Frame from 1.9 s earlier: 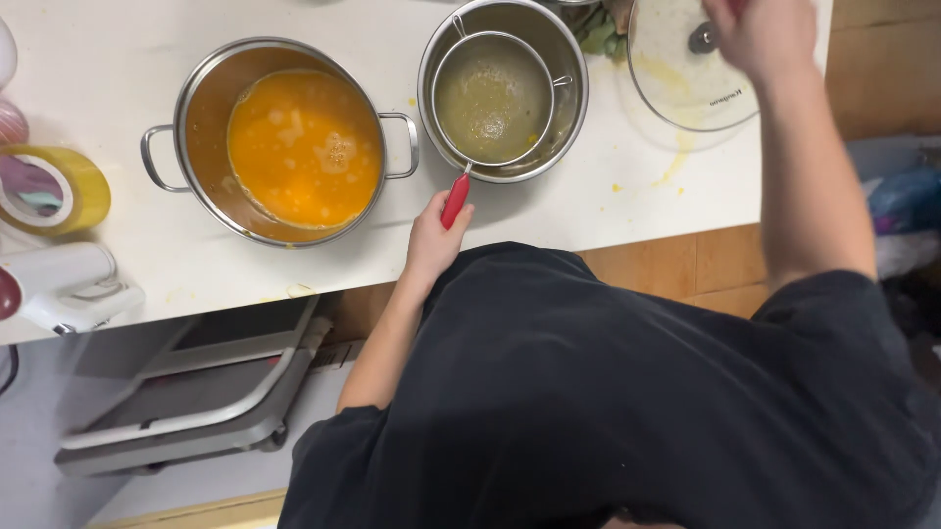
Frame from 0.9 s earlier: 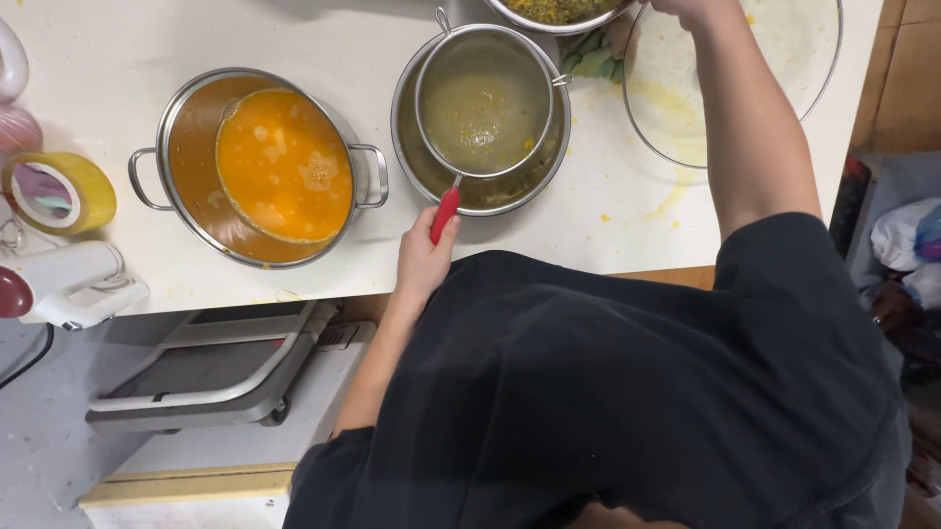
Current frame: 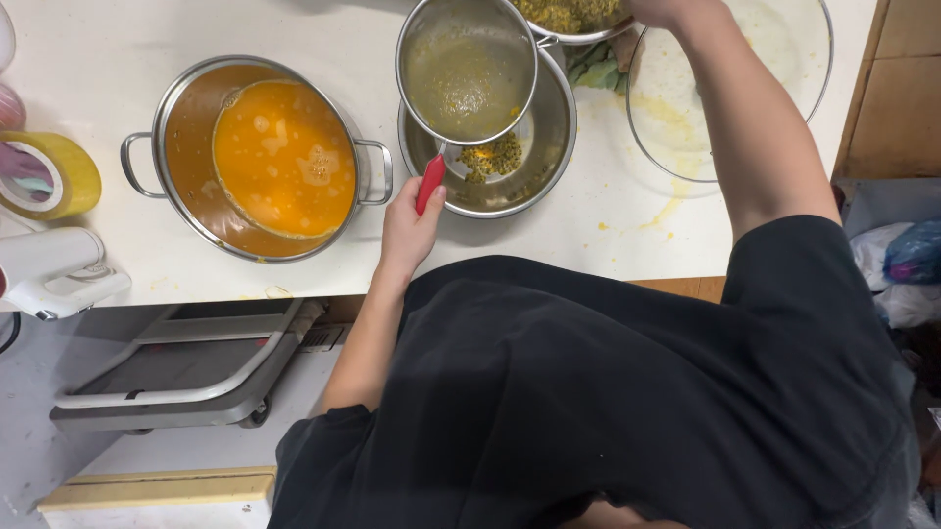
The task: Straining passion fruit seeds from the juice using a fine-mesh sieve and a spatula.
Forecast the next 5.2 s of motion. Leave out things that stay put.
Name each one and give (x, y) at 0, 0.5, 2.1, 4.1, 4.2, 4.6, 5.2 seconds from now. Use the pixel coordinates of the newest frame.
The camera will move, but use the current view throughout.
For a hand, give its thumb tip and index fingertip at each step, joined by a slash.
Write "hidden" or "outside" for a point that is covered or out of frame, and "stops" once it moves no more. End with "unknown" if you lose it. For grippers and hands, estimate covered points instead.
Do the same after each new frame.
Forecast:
fine-mesh sieve with red handle: (466, 76) (466, 72) (496, 18) (456, 9) (458, 3) outside (452, 16)
pink silicone spatula: hidden hidden (622, 22) hidden (591, 0) (583, 7) (643, 17)
left hand: (442, 189)/(437, 186) (442, 183)/(437, 181) (467, 93)/(463, 93) (452, 56)/(446, 54) (451, 50)/(444, 47) (444, 47)/(437, 44) (464, 19)/(458, 24)

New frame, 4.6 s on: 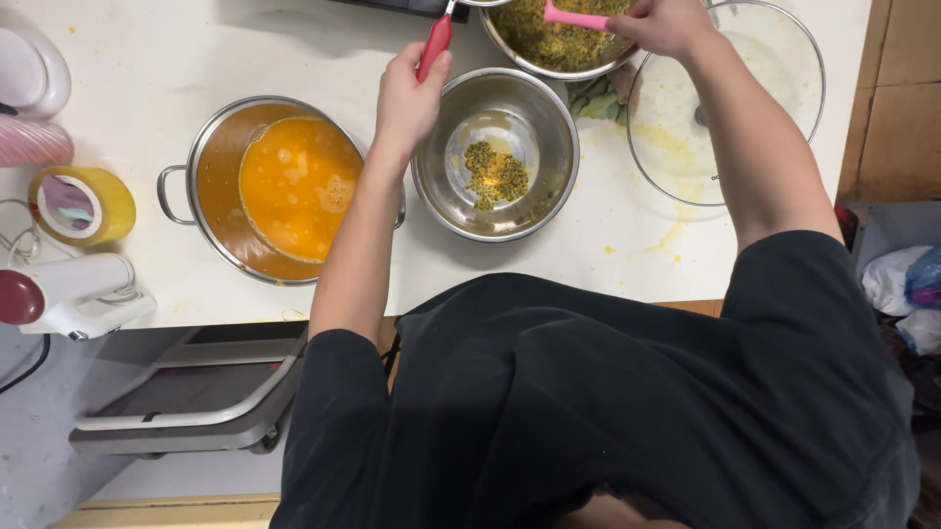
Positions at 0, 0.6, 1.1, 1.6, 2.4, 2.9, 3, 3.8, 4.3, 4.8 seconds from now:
fine-mesh sieve with red handle: (451, 7) (454, 26) (485, 24) (469, 43) (296, 193) (268, 182) (268, 181) (271, 169) stops
pink silicone spatula: (576, 19) (633, 26) hidden hidden (301, 202) (328, 179) (331, 179) (293, 190) (277, 180) (277, 184)
left hand: (447, 54)/(440, 53) (465, 29)/(460, 34) (492, 37)/(486, 40) (425, 93)/(422, 110) (291, 267)/(298, 274) (278, 254)/(292, 249) (282, 254)/(292, 248) (288, 251)/(273, 220) stops
right hand: (611, 28)/(628, 29) (686, 49)/(692, 64) outside/(764, 5) unknown

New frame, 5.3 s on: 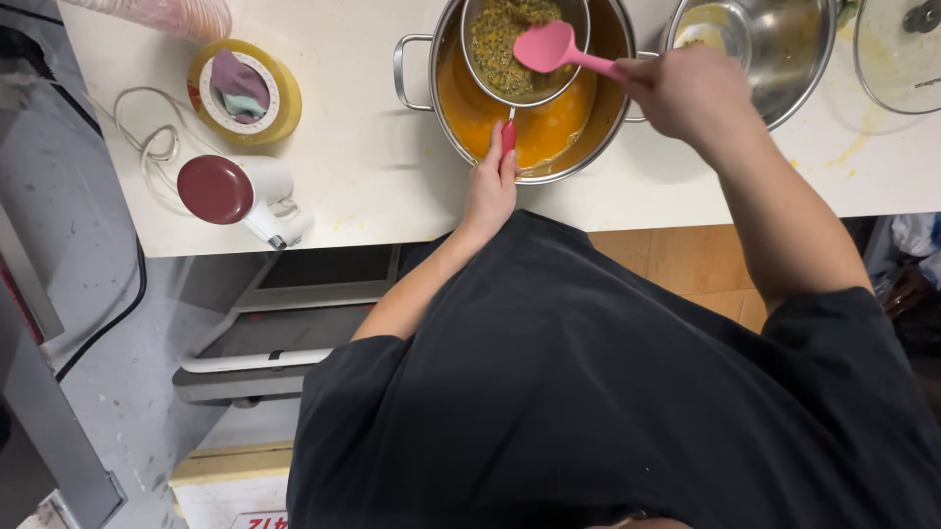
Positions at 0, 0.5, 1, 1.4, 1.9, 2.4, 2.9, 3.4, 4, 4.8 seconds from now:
pink silicone spatula: (575, 56) (570, 43) (556, 64) (548, 68) (556, 72) (578, 58) (584, 67) (566, 66) (574, 37) (542, 79)
right hand: (618, 91)/(612, 76) (620, 78)/(616, 63) (607, 92)/(605, 79) (601, 94)/(599, 84) (608, 91)/(601, 77) (622, 83)/(618, 72) (638, 73)/(636, 74) (630, 96)/(615, 97) (630, 81)/(609, 54) (605, 98)/(591, 85)

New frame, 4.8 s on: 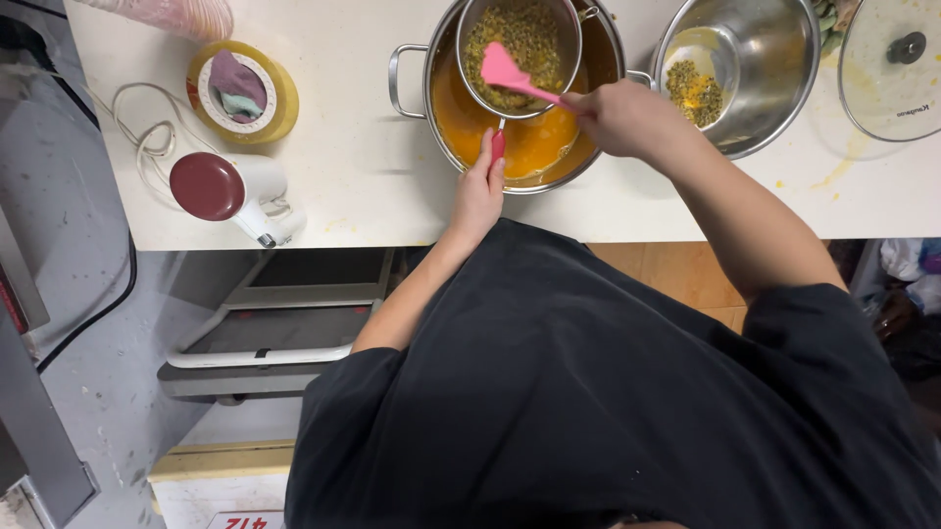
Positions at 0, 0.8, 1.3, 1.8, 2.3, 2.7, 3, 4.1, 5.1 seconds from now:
fine-mesh sieve with red handle: (518, 62) (525, 61) (541, 50) stops
pink silicone spatula: (526, 87) (588, 64) (586, 71) (590, 76) (577, 58) (557, 58) (596, 48) (592, 69) (579, 77)
left hand: (501, 160)/(489, 128) (506, 162)/(495, 129) (517, 156)/(506, 124) stops
right hand: (586, 108)/(574, 95) (647, 76)/(626, 63) (643, 84)/(631, 74) (642, 85)/(626, 74) (640, 69)/(619, 58) (624, 71)/(611, 58) (650, 64)/(633, 53) (647, 89)/(633, 76) (631, 86)/(615, 79)

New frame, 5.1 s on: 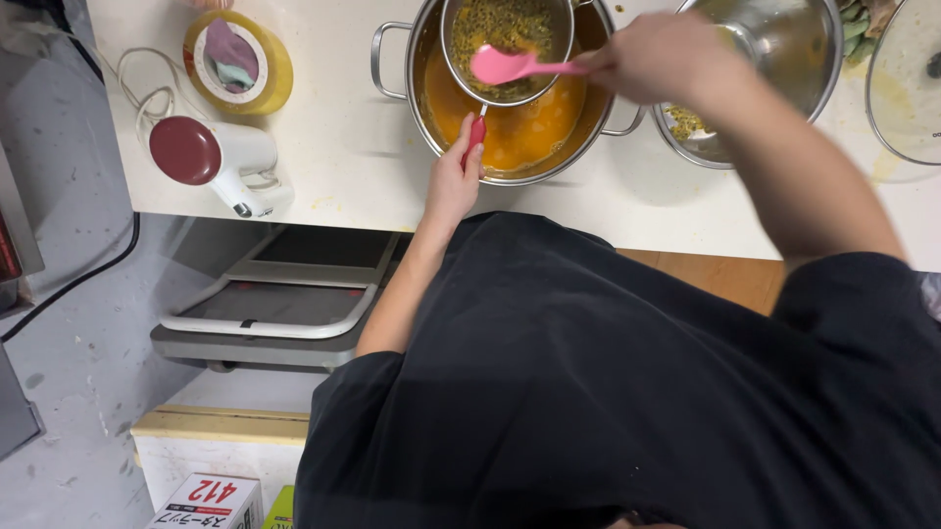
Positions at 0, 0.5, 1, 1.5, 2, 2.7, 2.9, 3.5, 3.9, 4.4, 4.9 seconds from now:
pink silicone spatula: (534, 68) (537, 72) (541, 62) (546, 63) (529, 74) (566, 34) (514, 70) (544, 52) (533, 77) (606, 46) (618, 56)
right hand: (584, 78)/(573, 71) (589, 93)/(573, 82) (592, 76)/(579, 64) (599, 75)/(581, 69) (578, 82)/(566, 72) (610, 54)/(606, 39) (570, 87)/(563, 77) (596, 78)/(583, 63) (592, 108)/(581, 91) (641, 103)/(623, 90) (650, 110)/(633, 97)

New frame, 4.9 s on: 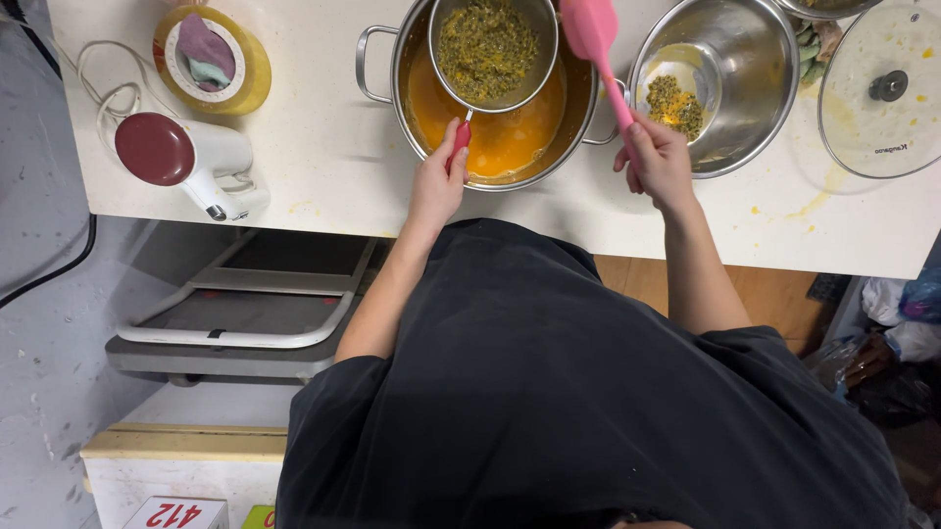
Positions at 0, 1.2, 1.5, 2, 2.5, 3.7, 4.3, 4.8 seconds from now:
pink silicone spatula: (604, 68) (531, 50) (534, 54) (525, 58) (545, 56) (508, 55) (507, 49) (501, 56)
left hand: (464, 150)/(457, 117) (459, 144)/(439, 106) (448, 157)/(398, 126) (433, 151)/(402, 146) (440, 144)/(433, 181) (444, 141)/(445, 156) (445, 141)/(444, 169) (441, 140)/(439, 180)
right hand: (634, 123)/(618, 108) (587, 71)/(588, 54) (608, 72)/(628, 59) (598, 70)/(616, 59) (622, 74)/(633, 64) (579, 57)/(587, 55) (564, 51)/(571, 46) (549, 64)/(563, 62)

